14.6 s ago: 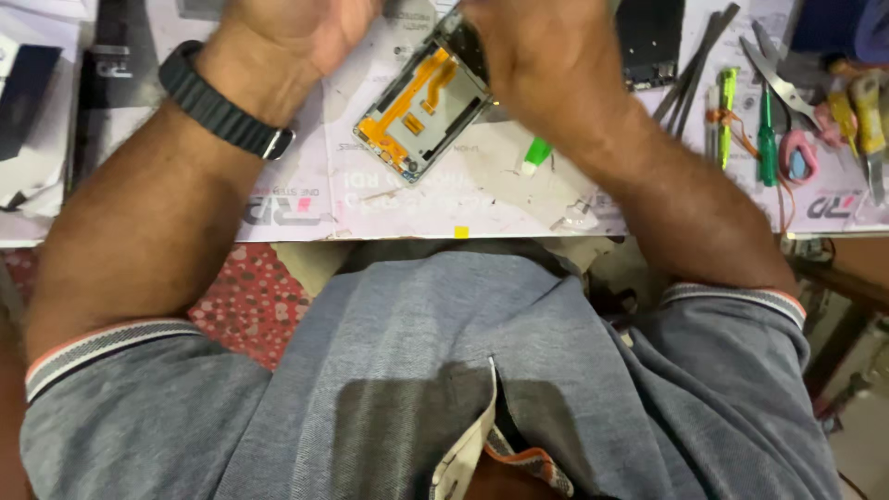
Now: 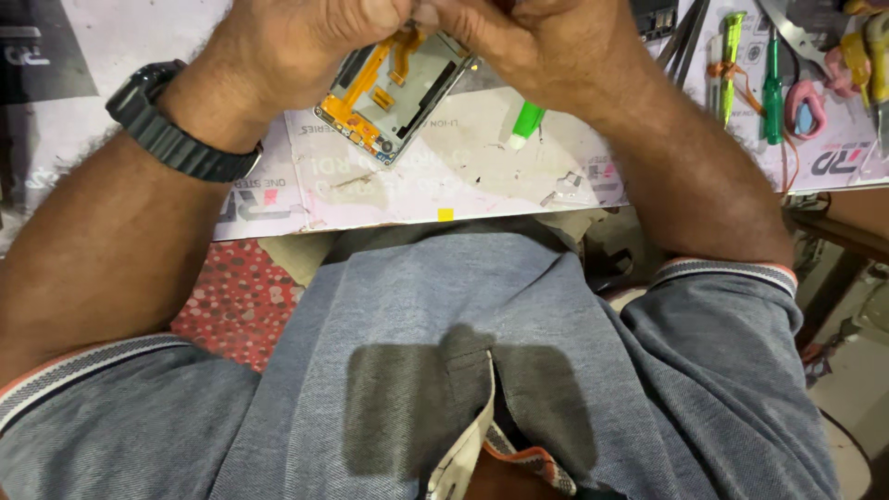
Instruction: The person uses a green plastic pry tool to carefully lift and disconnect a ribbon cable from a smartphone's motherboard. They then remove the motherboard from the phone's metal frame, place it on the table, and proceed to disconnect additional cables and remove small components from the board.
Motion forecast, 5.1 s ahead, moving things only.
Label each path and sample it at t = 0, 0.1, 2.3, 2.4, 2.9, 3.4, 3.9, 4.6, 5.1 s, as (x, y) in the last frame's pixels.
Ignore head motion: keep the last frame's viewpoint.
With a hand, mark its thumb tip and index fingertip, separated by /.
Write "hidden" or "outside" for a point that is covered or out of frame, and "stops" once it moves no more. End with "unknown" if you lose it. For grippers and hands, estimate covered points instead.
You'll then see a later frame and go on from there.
smartphone metal frame with orange ribbon cables: (406, 79) (406, 79) (413, 43) (410, 51) (412, 65) (418, 69) (423, 72) (420, 73) (423, 83)
blue smartphone motherboard: hidden outside (503, 5) (507, 4) outside (486, 4) (487, 4) (472, 2) outside
left hand: (380, 11)/(404, 30) (393, 16)/(400, 36) (406, 19)/(396, 8) (400, 19)/(385, 7) (393, 27)/(378, 17) unknown
right hand: (444, 14)/(451, 21) (439, 16)/(467, 21) outside/(563, 13) outside/(564, 11) outside/(543, 1) outside/(552, 19) outside/(556, 29) outside/(553, 24) (509, 5)/outside

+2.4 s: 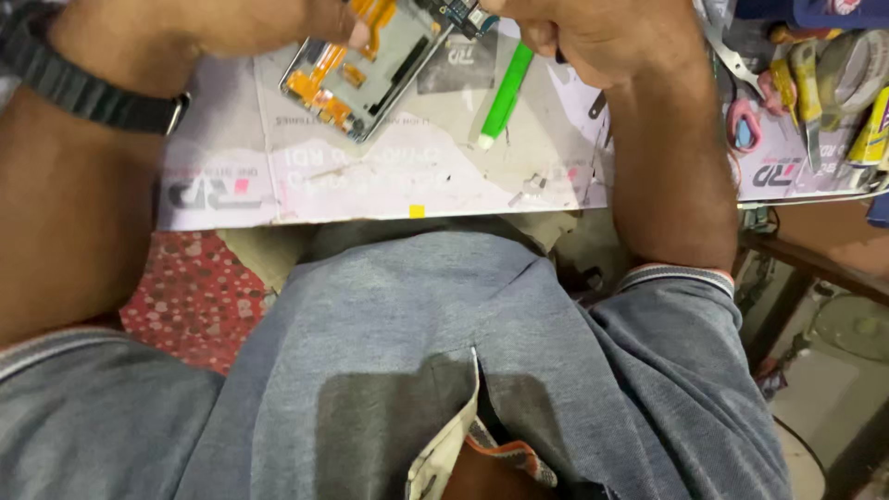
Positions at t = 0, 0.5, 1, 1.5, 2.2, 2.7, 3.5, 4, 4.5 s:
smartphone metal frame with orange ribbon cables: (371, 54) (371, 67) (378, 71) (384, 74) (381, 75) (382, 84) (385, 74) (388, 73) (386, 47)
blue smartphone motherboard: (461, 10) outside (440, 8) (440, 7) (425, 4) (422, 2) (434, 1) (420, 12) outside
right hand: outside/(515, 18) outside/(494, 7) outside/(502, 23) outside/(506, 32) outside/(502, 27) (460, 8)/outside outside/(505, 15) (459, 12)/(516, 43) (458, 36)/(494, 44)

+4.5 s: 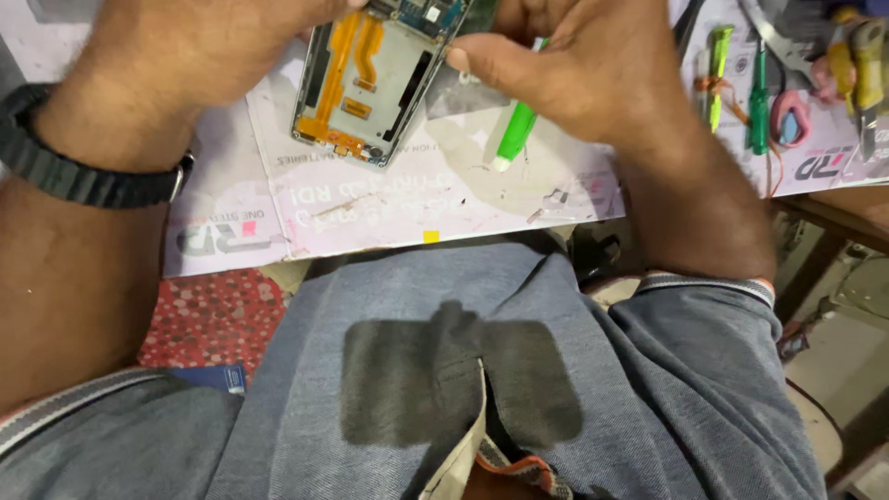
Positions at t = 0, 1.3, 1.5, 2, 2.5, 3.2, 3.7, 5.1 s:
smartphone metal frame with orange ribbon cables: (376, 64) (381, 54) (384, 61) (375, 74) (370, 87) (375, 101) (374, 99) (405, 55)
blue smartphone motherboard: (421, 6) outside (414, 2) (406, 20) (398, 35) (398, 51) (398, 45) outside
left hand: outside/(343, 0) outside/(324, 18) outside/(310, 21) (383, 5)/(307, 37) outside/(351, 17) outside/(324, 28) outside/(321, 27) (381, 16)/(395, 1)
right hand: (454, 51)/(494, 57) (461, 9)/outside (460, 14)/outside (434, 16)/outside (423, 25)/(418, 3) (412, 42)/(428, 37) (418, 38)/(434, 41) outside/(493, 14)

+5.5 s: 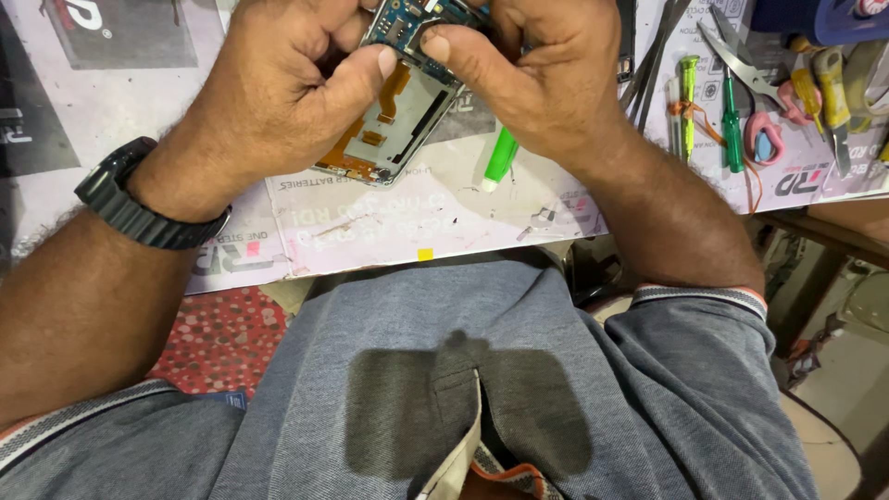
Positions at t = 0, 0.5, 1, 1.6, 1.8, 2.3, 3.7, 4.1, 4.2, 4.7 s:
smartphone metal frame with orange ribbon cables: (404, 89) (401, 112) (402, 117) (405, 118) (405, 119) (409, 120) (389, 96) (389, 95) (388, 98) (391, 88)
blue smartphone motherboard: (429, 31) (443, 60) (447, 70) (448, 88) (448, 90) (449, 93) (431, 32) (436, 35) (434, 35) (432, 27)
left hand: (387, 52)/(368, 63) (393, 75)/(414, 50) (399, 85)/(425, 57) (399, 99)/(435, 58) (391, 100)/(434, 49) (394, 102)/(431, 56) (375, 71)/(368, 73) (372, 72)/(380, 69) (371, 79)/(383, 67) (373, 74)/(383, 54)
right hand: (440, 37)/(477, 51) (451, 3)/(471, 43) (474, 14)/(477, 37) (465, 44)/(483, 48) (466, 45)/(490, 57) (459, 44)/(479, 60) (462, 72)/(490, 32) (461, 74)/(471, 10) (462, 76)/(468, 11) (471, 74)/(465, 33)

